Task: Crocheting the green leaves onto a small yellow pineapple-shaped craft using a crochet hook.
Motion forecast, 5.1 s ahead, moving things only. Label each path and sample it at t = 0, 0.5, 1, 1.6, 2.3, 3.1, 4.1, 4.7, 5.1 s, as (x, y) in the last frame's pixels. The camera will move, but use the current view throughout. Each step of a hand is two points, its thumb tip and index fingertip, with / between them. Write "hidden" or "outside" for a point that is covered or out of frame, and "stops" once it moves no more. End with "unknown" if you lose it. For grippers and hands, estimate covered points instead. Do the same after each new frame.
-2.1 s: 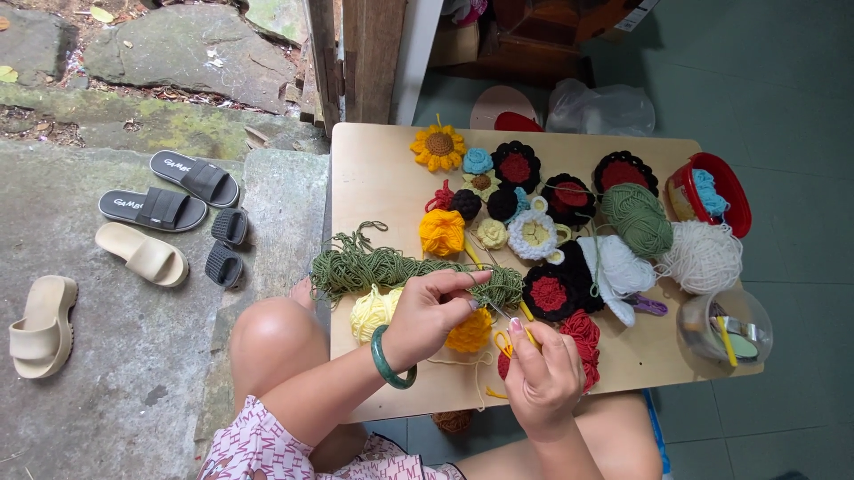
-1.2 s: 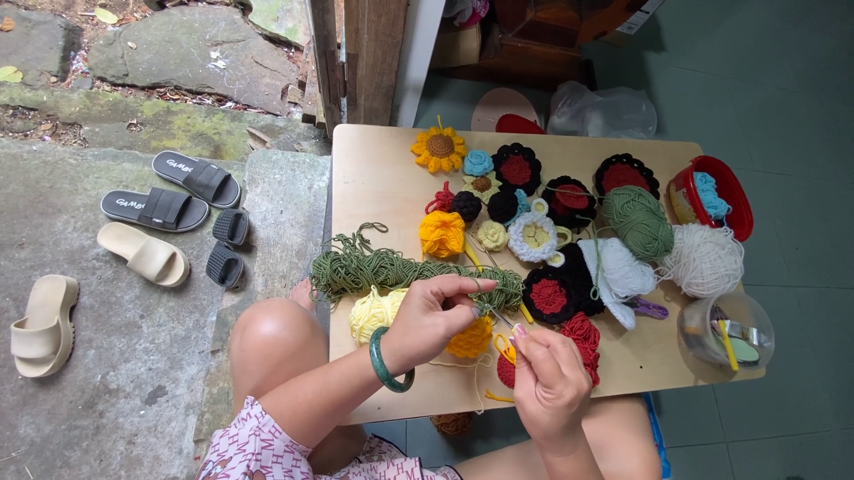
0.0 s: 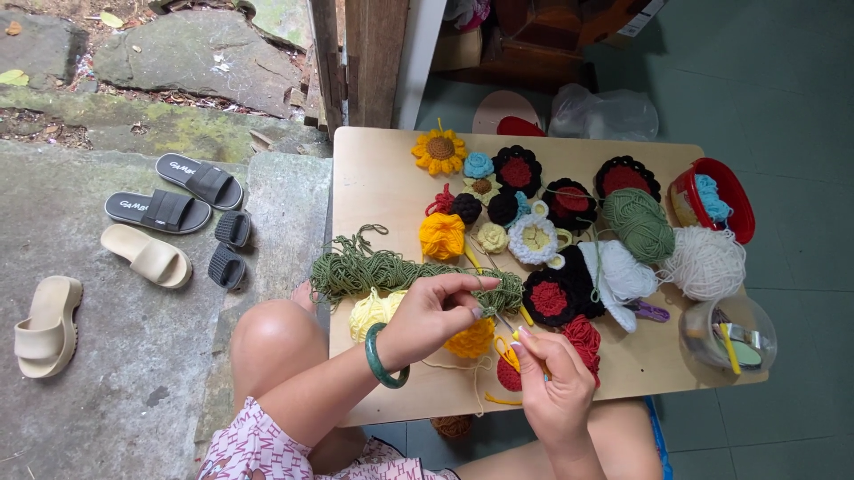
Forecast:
yellow crocheted pineapple with green leaves: (470, 337) (470, 341) (473, 345) (475, 348) (467, 341) (467, 348) (467, 351) (474, 357) (481, 362)
left hand: (472, 314)/(496, 286) (485, 322)/(500, 289) (489, 324)/(511, 285) (488, 329)/(503, 268) (482, 321)/(497, 265) (481, 320)/(501, 285) (481, 321)/(501, 289) (497, 342)/(514, 315) (495, 348)/(523, 308)
right hand: (517, 349)/(520, 339) (514, 345)/(512, 322) (509, 352)/(507, 316) (507, 347)/(515, 320) (512, 346)/(512, 326) (524, 353)/(517, 333) (526, 357)/(518, 335) (526, 359)/(522, 328) (525, 364)/(514, 335)

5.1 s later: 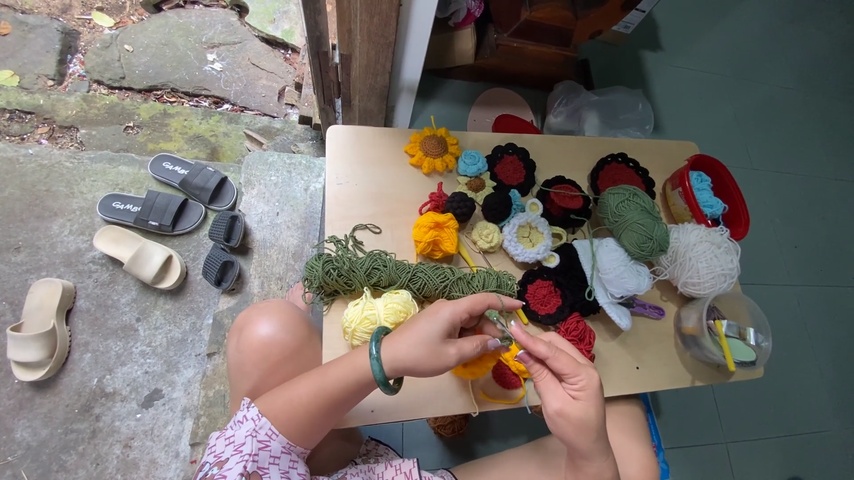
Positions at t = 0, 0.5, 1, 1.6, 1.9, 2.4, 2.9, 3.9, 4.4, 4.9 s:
yellow crocheted pineapple with green leaves: (475, 360) (488, 356) (461, 349) (443, 300) (441, 297) (490, 344) (467, 354) (473, 351) (480, 347) (476, 356)
left hand: (488, 346)/(516, 306) (491, 340)/(501, 288) (473, 330)/(495, 283) (477, 334)/(502, 296) (478, 327)/(501, 293) (484, 321)/(489, 273) (479, 318)/(486, 267) (483, 335)/(499, 289) (471, 332)/(509, 298) (481, 332)/(496, 281)
right hand: (520, 361)/(508, 333) (534, 348)/(532, 316) (543, 379)/(509, 342) (539, 375)/(508, 336) (529, 367)/(506, 326) (512, 348)/(510, 320) (521, 357)/(508, 319) (510, 356)/(500, 324) (509, 349)/(501, 316) (503, 350)/(501, 321)

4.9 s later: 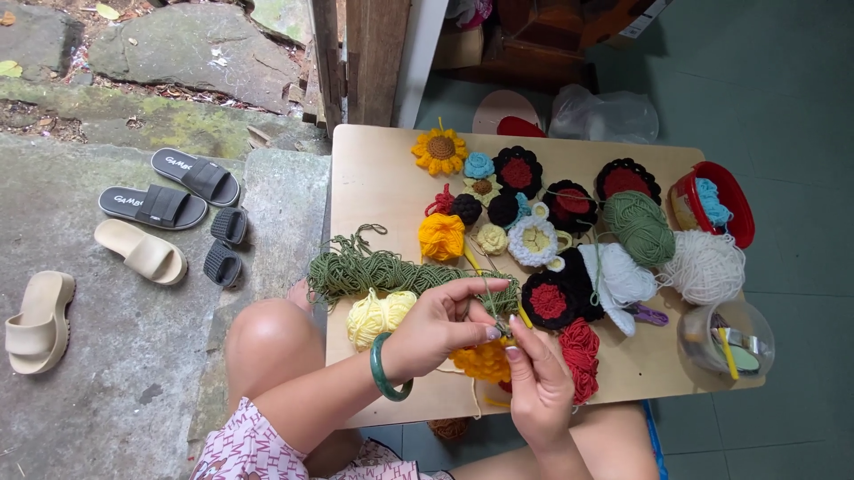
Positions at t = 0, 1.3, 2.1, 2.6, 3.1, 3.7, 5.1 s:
yellow crocheted pineapple with green leaves: (483, 359) (474, 356) (475, 341) (461, 353) (469, 349) (461, 365) (438, 372)
yellow-handled crochet hook: (511, 341) (520, 352) (520, 330) (521, 343) (515, 343) (531, 336) (525, 353)
left hand: (488, 334)/(505, 284) (482, 335)/(507, 300) (481, 319)/(496, 277) (469, 316)/(497, 294) (482, 335)/(521, 309) (493, 341)/(519, 293) (474, 345)/(500, 323)
right hand: (509, 353)/(509, 324) (526, 364)/(520, 344) (518, 342)/(523, 329) (527, 359)/(526, 349) (519, 359)/(512, 325) (540, 359)/(525, 330) (547, 390)/(508, 350)

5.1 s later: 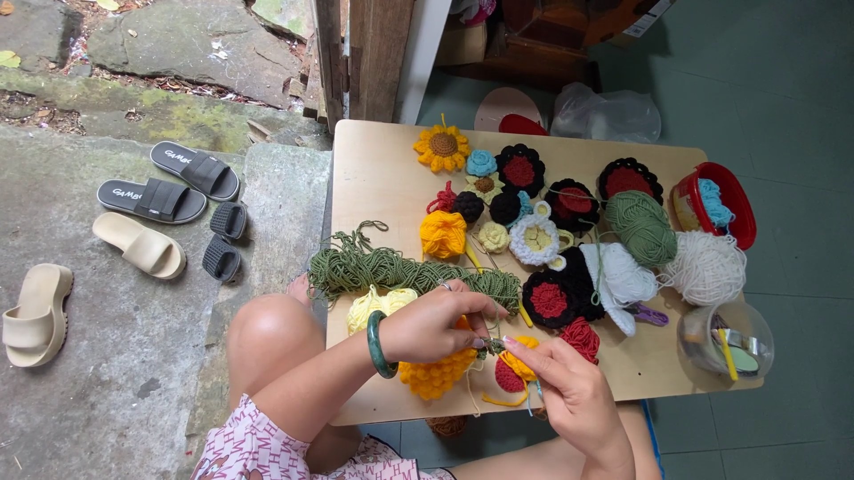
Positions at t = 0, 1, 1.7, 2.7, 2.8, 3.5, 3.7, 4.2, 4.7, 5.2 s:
yellow crocheted pineapple with green leaves: (438, 369) (450, 365) (456, 348) (465, 346) (463, 346) (462, 353) (465, 335) (462, 349) (447, 354) (447, 355)
yellow-handled crochet hook: (524, 351) (510, 343) (514, 328) (514, 347) (516, 348) (518, 345) (507, 336) (518, 331) (520, 337) (522, 337)
left hand: (474, 342)/(500, 321) (478, 325)/(496, 306) (483, 315)/(495, 285) (489, 341)/(503, 317) (488, 339)/(505, 315) (491, 331)/(512, 307) (492, 321)/(509, 296) (481, 314)/(496, 287) (474, 316)/(495, 290) (473, 317)/(493, 296)
right hand: (546, 388)/(507, 348) (519, 369)/(499, 327) (511, 346)/(505, 316) (519, 366)/(506, 331) (521, 364)/(512, 327) (522, 360)/(513, 330) (513, 347)/(515, 324) (521, 344)/(527, 328) (529, 355)/(520, 336) (530, 359)/(520, 338)

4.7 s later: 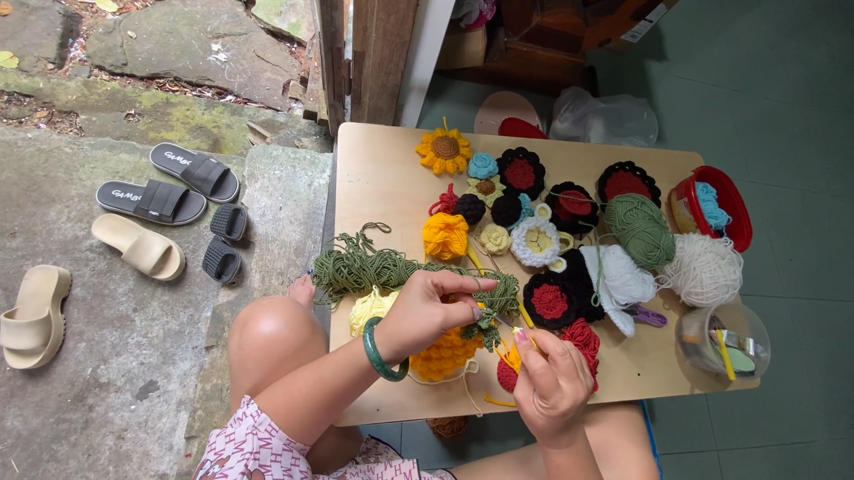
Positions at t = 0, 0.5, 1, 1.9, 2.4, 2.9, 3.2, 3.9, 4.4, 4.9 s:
yellow crocheted pineapple with green leaves: (446, 352) (446, 352) (444, 353) (472, 342) (452, 353) (442, 357) (449, 356) (437, 358) (457, 359) (451, 354)
yellow-handled crochet hook: (519, 335) (521, 335) (523, 340) (504, 335) (520, 330) (520, 342) (525, 340) (521, 352) stops
left hand: (473, 314)/(493, 288) (472, 315)/(492, 294) (470, 315)/(494, 298) (485, 315)/(503, 289) (479, 318)/(497, 293) (470, 325)/(495, 309) (471, 327)/(497, 310) (462, 327)/(492, 321) (475, 346)/(503, 323) (483, 347)/(499, 324)
right hand: (527, 352)/(518, 334) (528, 357)/(519, 336) (528, 359)/(518, 345) (512, 345)/(509, 333) (526, 345)/(524, 331) (524, 357)/(523, 347) (531, 358)/(523, 342) (528, 370)/(526, 363) (538, 372)/(531, 357) (530, 366)/(523, 341)

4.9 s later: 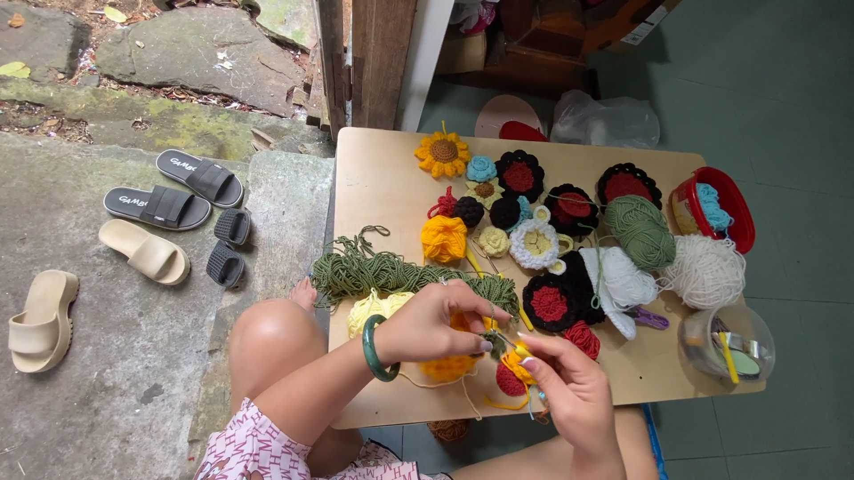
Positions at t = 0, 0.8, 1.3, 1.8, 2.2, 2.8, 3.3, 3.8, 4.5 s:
yellow crocheted pineapple with green leaves: (451, 355) (485, 342) (481, 338) (476, 356) (461, 361) (453, 358) (452, 351) (466, 346) (469, 352)
yellow-handled crochet hook: (522, 351) (528, 335) (524, 338) (531, 326) (527, 330) (519, 335) (521, 337) (511, 331) (514, 329)
left hand: (483, 347)/(499, 324) (499, 322)/(521, 298) (492, 352)/(512, 283) (488, 331)/(516, 278) (471, 322)/(505, 283) (468, 322)/(497, 301) (464, 323)/(490, 301) (473, 322)/(499, 293) (479, 317)/(490, 303)
right hand: (530, 367)/(523, 341) (534, 346)/(524, 306) (528, 351)/(519, 316) (537, 336)/(530, 297) (527, 344)/(518, 309) (551, 371)/(501, 325) (530, 364)/(496, 320) (520, 360)/(497, 317) (512, 347)/(505, 317)

